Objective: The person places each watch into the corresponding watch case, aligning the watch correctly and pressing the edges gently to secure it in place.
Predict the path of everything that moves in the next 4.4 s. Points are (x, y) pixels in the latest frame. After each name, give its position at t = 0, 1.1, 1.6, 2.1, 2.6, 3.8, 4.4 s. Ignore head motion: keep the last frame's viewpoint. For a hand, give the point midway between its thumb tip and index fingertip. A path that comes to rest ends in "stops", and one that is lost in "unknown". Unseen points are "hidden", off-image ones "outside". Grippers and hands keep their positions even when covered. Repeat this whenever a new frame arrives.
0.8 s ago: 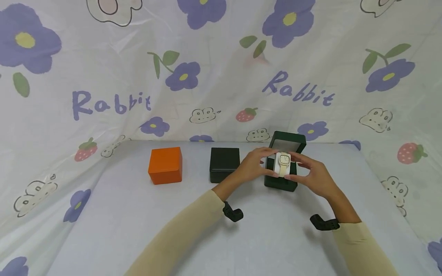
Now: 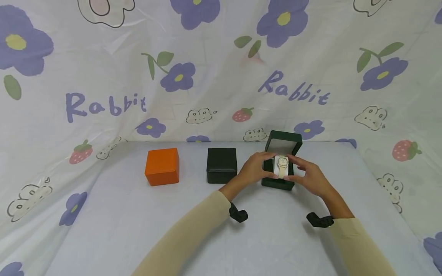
left hand: (275, 162) (274, 165) (274, 165) (274, 165) (271, 163) (268, 166) (268, 168)
right hand: (283, 163) (281, 166) (281, 166) (281, 167) (283, 164) (292, 129) (286, 135)

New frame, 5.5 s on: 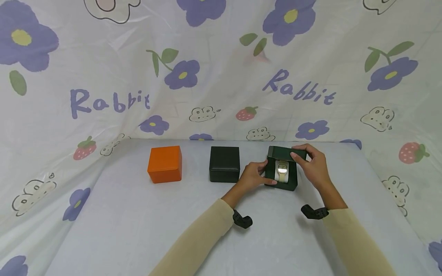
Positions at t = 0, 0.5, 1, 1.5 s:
right hand: (289, 149) (287, 158) (285, 166) (284, 170)

